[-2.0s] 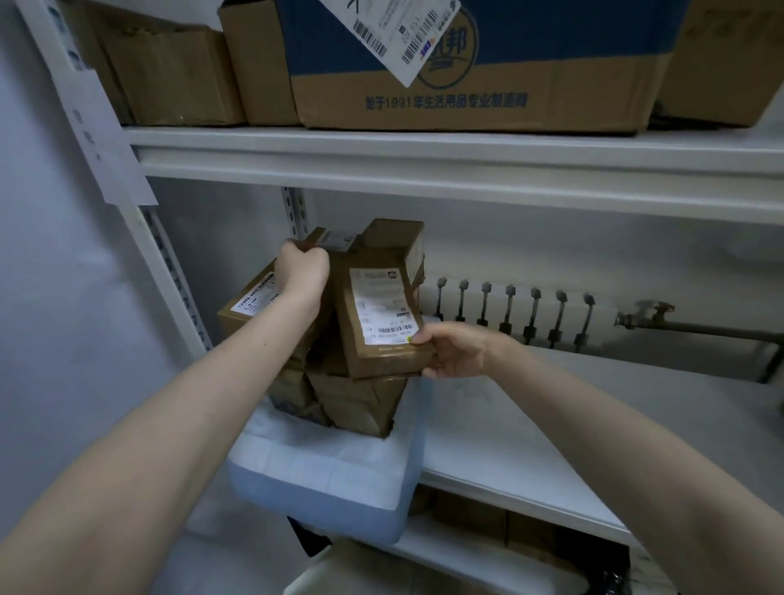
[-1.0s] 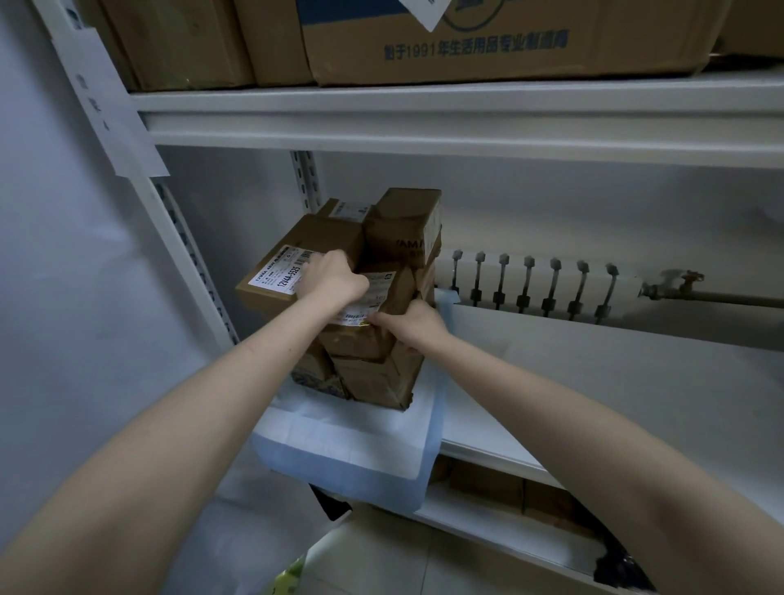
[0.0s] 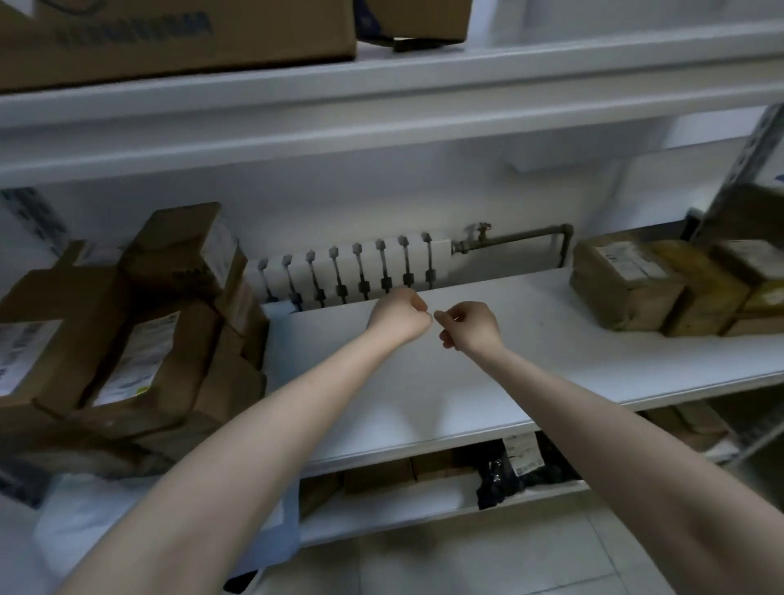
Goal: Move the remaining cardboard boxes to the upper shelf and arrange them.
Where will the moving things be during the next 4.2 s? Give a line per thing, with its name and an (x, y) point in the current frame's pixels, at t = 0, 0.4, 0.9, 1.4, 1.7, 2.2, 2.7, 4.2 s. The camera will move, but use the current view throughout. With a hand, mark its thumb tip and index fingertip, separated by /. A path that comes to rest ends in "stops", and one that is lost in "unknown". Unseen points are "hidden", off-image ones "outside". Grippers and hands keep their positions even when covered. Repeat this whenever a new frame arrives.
crumpled taped brown box: (625, 282) (670, 261) (658, 261) (651, 272) (720, 302) outside outside outside
left hand: (424, 313)/(424, 305) (544, 274)/(552, 270) (592, 255)/(601, 247) (577, 258)/(560, 259) (667, 255)/(602, 274) outside outside (755, 25)/(667, 26)
right hand: (439, 311)/(440, 330) (592, 284)/(635, 254) (610, 289)/(652, 260) (658, 243)/(639, 259) (771, 251)/(695, 277) outside outside outside

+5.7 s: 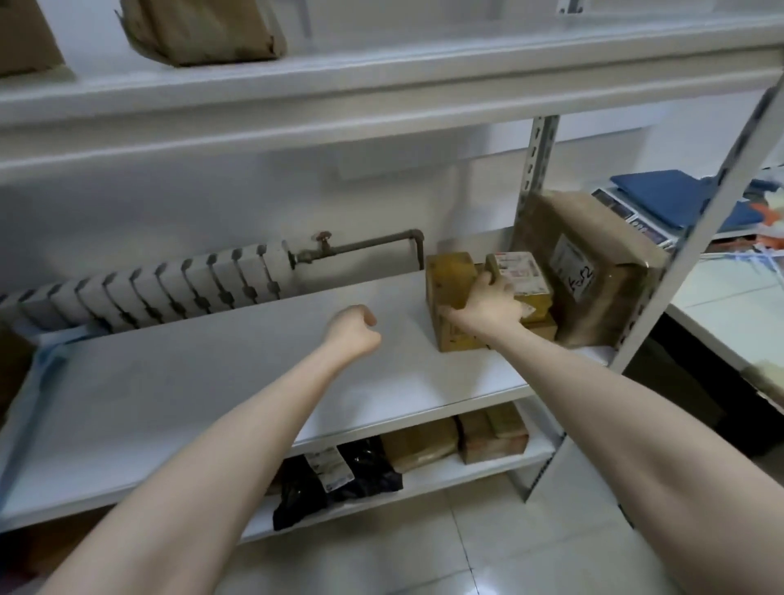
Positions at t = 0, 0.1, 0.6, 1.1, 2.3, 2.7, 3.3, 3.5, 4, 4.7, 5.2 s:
yellow-taped box with black print: (454, 299) (455, 297) (400, 293) (380, 308) outside outside outside outside outside outside outside
left hand: (373, 334)/(372, 322) (381, 332)/(379, 321) (398, 280)/(380, 298) (362, 283)/(353, 309) outside outside outside outside outside (334, 28)/outside (434, 275)/(439, 266)
right hand: (441, 304)/(489, 274) (427, 299)/(478, 270) (421, 341)/(423, 283) (407, 357)/(433, 276) unknown

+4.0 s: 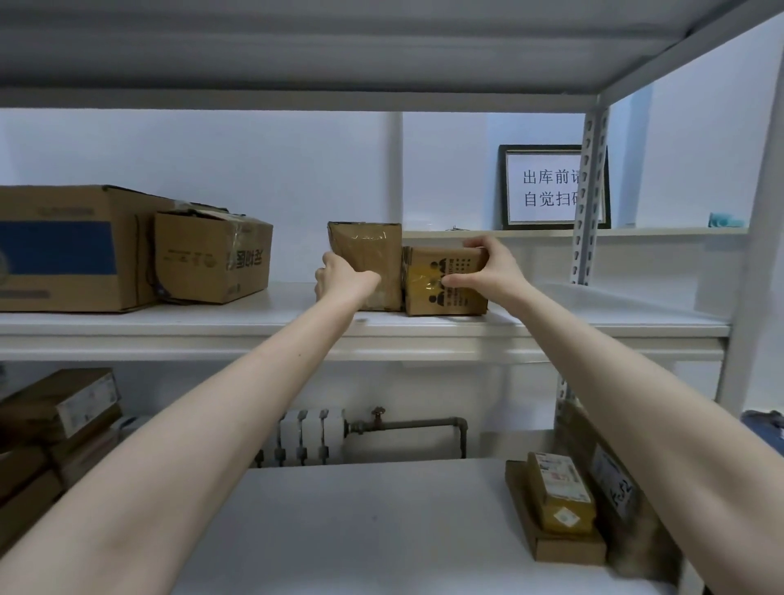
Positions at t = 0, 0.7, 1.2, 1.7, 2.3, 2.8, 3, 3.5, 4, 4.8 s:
small yellow box with 11-6 sticker: (560, 492) (560, 492) (560, 492) (553, 486) (511, 454) (469, 446) (466, 447) (546, 373) (548, 260) (494, 285)
left hand: (368, 283)/(336, 264) (445, 323)/(441, 306) (484, 457)/(488, 450) (497, 476)/(496, 476) (508, 433)/(474, 448) (441, 418)/(447, 450) (440, 418)/(449, 446) (447, 351)/(456, 381) (451, 309)/(444, 285) (459, 305)/(448, 273)
right hand: (442, 281)/(463, 249) (479, 297)/(481, 301) (538, 454)/(551, 440) (527, 491)/(580, 471) (526, 490)/(542, 444) (487, 503)/(520, 427) (476, 516)/(513, 413) (554, 421)/(601, 372) (538, 271)/(585, 247) (502, 281)/(508, 256)

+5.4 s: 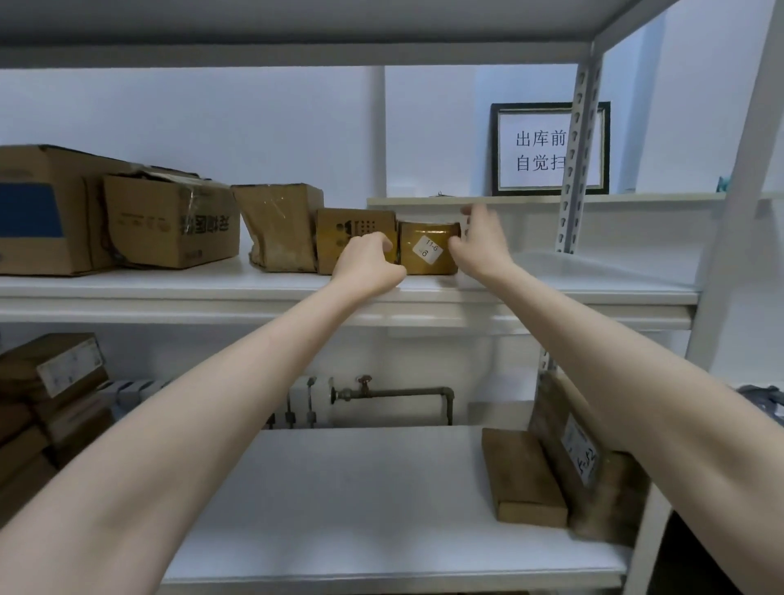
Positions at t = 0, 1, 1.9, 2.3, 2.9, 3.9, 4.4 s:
flat brown cardboard box: (523, 476) (523, 476) (502, 471) (472, 455) (439, 431) (470, 394) (542, 225)
left hand: (393, 268)/(388, 239) (482, 424)/(487, 431) (486, 481)/(475, 491) (456, 484)/(450, 483) (430, 408)/(417, 423) (433, 363)/(432, 354) (439, 250)/(433, 241)
right hand: (457, 235)/(463, 208) (530, 440)/(536, 445) (511, 491)/(519, 495) (489, 467)/(503, 459) (471, 483)/(465, 440) (533, 482)/(505, 432) (595, 253)/(585, 270)

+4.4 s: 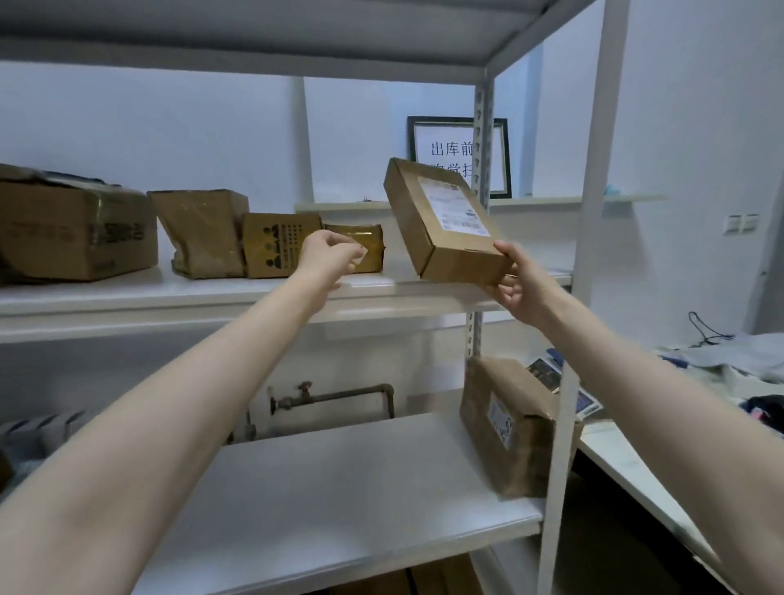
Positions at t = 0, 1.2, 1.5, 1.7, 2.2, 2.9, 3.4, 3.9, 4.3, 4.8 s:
flat brown cardboard box: (446, 223) (421, 254) stops
large brown box marked 5-52: (512, 423) (512, 423) (512, 423) (512, 423) (512, 418) (502, 419) (486, 422) (419, 444) (394, 469) (351, 452)
left hand: (361, 248)/(356, 241) (412, 262)/(413, 252) (458, 294)/(460, 293) (475, 341)/(477, 341) (448, 393)/(451, 392) (471, 418)/(466, 418) (460, 427)/(464, 423) (387, 438)/(397, 436) (373, 461)/(382, 464) (293, 433)/(297, 454)
right hand: (490, 246)/(484, 260) (461, 211)/(454, 237) (471, 277)/(477, 306) (480, 347)/(491, 353) (495, 396)/(522, 376) (482, 395)/(508, 392) (464, 410)/(508, 396) (395, 421)/(437, 409) (387, 480)/(417, 423) (413, 461)/(406, 440)

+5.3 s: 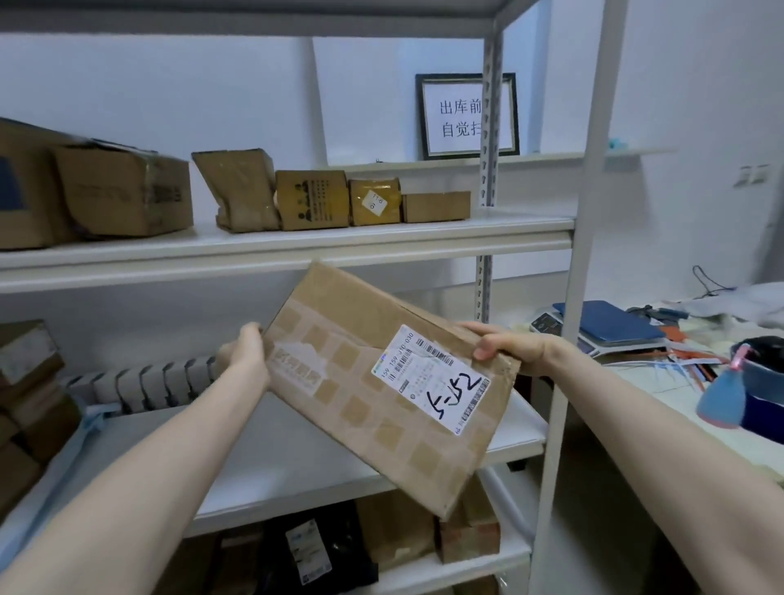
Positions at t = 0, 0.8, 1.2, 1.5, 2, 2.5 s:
large brown box marked 5-52: (390, 384) (507, 227) (604, 76) (556, 118) (563, 149) (524, 154)
left hand: (261, 330)/(260, 337) (364, 154)/(361, 160) (454, 156)/(441, 142) (514, 183)/(508, 133) (549, 184)/(503, 151) (506, 191)/(495, 167)
right hand: (476, 360)/(440, 336) (629, 199)/(579, 177) (598, 72)/(664, 20) (524, 112)/(581, 75) (593, 87)/(623, 64) (540, 158)/(574, 116)

